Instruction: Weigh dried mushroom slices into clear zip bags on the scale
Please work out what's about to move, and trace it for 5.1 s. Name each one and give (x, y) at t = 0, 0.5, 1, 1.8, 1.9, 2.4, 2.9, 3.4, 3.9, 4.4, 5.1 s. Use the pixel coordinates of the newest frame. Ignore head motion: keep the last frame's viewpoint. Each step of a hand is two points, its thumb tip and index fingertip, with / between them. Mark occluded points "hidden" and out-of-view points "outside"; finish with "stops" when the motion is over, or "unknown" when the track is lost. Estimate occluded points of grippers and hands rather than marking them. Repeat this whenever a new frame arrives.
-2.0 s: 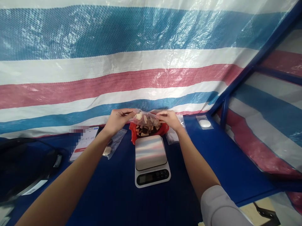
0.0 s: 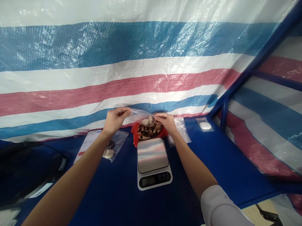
clear zip bag: (142, 117) (141, 118) (139, 117) (134, 119) (134, 120) (132, 122) (135, 126) (145, 136) (146, 147) (147, 152) (156, 141)
left hand: (132, 111)/(132, 110) (133, 113)/(132, 113) (132, 112)/(132, 114) (127, 114)/(128, 115) (128, 115)/(128, 116) (122, 116)/(124, 117) (127, 125)/(126, 120) (132, 133)/(134, 134) (133, 140)/(134, 140) (135, 143)/(136, 141) (157, 137)/(156, 135)
right hand: (154, 117)/(154, 117) (152, 121)/(152, 121) (151, 121)/(150, 120) (146, 123)/(146, 123) (145, 124)/(145, 124) (145, 126)/(144, 126) (146, 123)/(146, 122) (156, 132)/(156, 129) (158, 139)/(158, 134) (158, 140)/(158, 135) (167, 136)/(166, 130)

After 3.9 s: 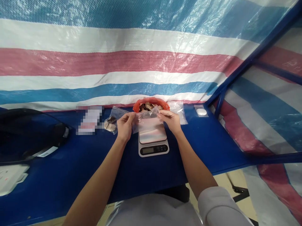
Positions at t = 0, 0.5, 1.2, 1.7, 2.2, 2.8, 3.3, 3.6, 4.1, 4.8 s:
clear zip bag: (147, 121) (148, 125) (157, 115) (176, 118) (178, 110) (177, 111) stops
left hand: (136, 113)/(135, 115) (138, 115)/(138, 116) (158, 111)/(157, 111) (173, 111)/(170, 108) (182, 121)/(183, 118) (181, 125)/(179, 123) (181, 126)/(180, 123) (181, 127)/(179, 123) (180, 126)/(178, 123) (138, 125)/(138, 120)
right hand: (158, 115)/(158, 112) (158, 115)/(158, 113) (167, 112)/(166, 108) (182, 105)/(179, 104) (181, 99)/(180, 99) (184, 104)/(182, 100) (173, 111)/(169, 106) (173, 112)/(169, 108) (177, 107)/(173, 103) (171, 127)/(167, 122)

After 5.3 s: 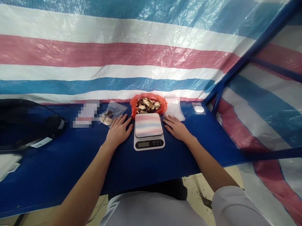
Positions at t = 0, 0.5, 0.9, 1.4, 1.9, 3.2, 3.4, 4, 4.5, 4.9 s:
clear zip bag: (113, 112) (113, 112) (113, 112) (114, 114) (115, 111) (132, 113) (131, 111) (134, 112) stops
left hand: (131, 124)/(131, 118) (128, 120)/(128, 115) (121, 116)/(120, 111) (118, 116)/(121, 113) (119, 113)/(121, 112) (126, 105)/(125, 105) (134, 103)/(134, 110) (140, 102)/(139, 108) (142, 105)/(140, 110) (140, 106)/(137, 111)
right hand: (166, 126)/(162, 120) (166, 124)/(162, 120) (164, 122)/(160, 120) (163, 123)/(160, 120) (165, 121)/(160, 118) (142, 107)/(141, 107) (139, 107)/(138, 106) (140, 105)/(139, 106) (141, 107)/(142, 111) (145, 105)/(145, 107)

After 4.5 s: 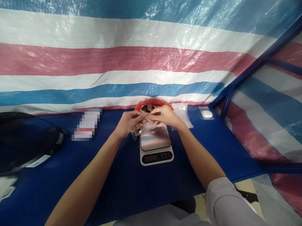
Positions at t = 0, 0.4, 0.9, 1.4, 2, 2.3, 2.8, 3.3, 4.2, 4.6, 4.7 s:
clear zip bag: (143, 125) (141, 125) (142, 124) (143, 123) (145, 122) (144, 121) (145, 121) (145, 119) (150, 99) (152, 93) (152, 94)
left hand: (148, 115)/(146, 119) (147, 116)/(143, 120) (145, 114)/(141, 117) (139, 117)/(136, 117) (149, 126)/(147, 110) (150, 125)/(148, 112) (151, 126)/(149, 112) (143, 128)/(140, 121) (145, 103)/(140, 98) (149, 97)/(143, 88) (149, 97)/(143, 88)
right hand: (147, 117)/(149, 121) (151, 114)/(152, 116) (151, 115)/(149, 118) (152, 117)/(152, 117) (153, 113)/(151, 113) (146, 118)/(146, 119) (149, 117)/(148, 119) (153, 113)/(153, 113) (164, 94)/(162, 94) (163, 98)/(163, 98) (162, 100)/(161, 100)

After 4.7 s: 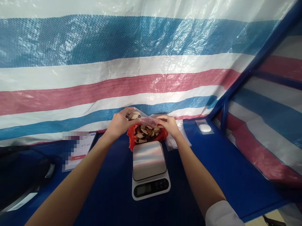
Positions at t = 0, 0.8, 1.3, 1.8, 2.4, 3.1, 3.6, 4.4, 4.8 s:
left hand: (140, 119)/(135, 110) (141, 110)/(139, 111) (143, 112)/(140, 112) (137, 112)/(135, 114) (145, 110)/(144, 112) (143, 112)/(143, 115) (143, 114)/(142, 116) (143, 113)/(142, 117) (140, 114)/(140, 118)

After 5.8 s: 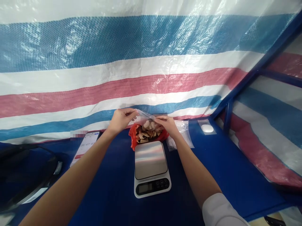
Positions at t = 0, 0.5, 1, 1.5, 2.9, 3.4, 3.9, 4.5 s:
clear zip bag: (145, 119) (146, 118) (144, 118) (142, 117) (139, 137) (140, 145) (142, 147) (139, 152)
left hand: (139, 112)/(139, 116) (140, 111)/(139, 115) (137, 113)/(137, 116) (135, 110)/(135, 114) (127, 137)/(130, 140) (126, 144)/(129, 143) (126, 144)/(128, 145) (131, 144)/(133, 142)
right hand: (154, 120)/(154, 119) (157, 119)/(157, 118) (155, 121)/(155, 120) (153, 121)/(153, 120) (153, 134)/(155, 129) (155, 140)/(156, 136) (156, 141)/(157, 137) (153, 142)/(153, 138)

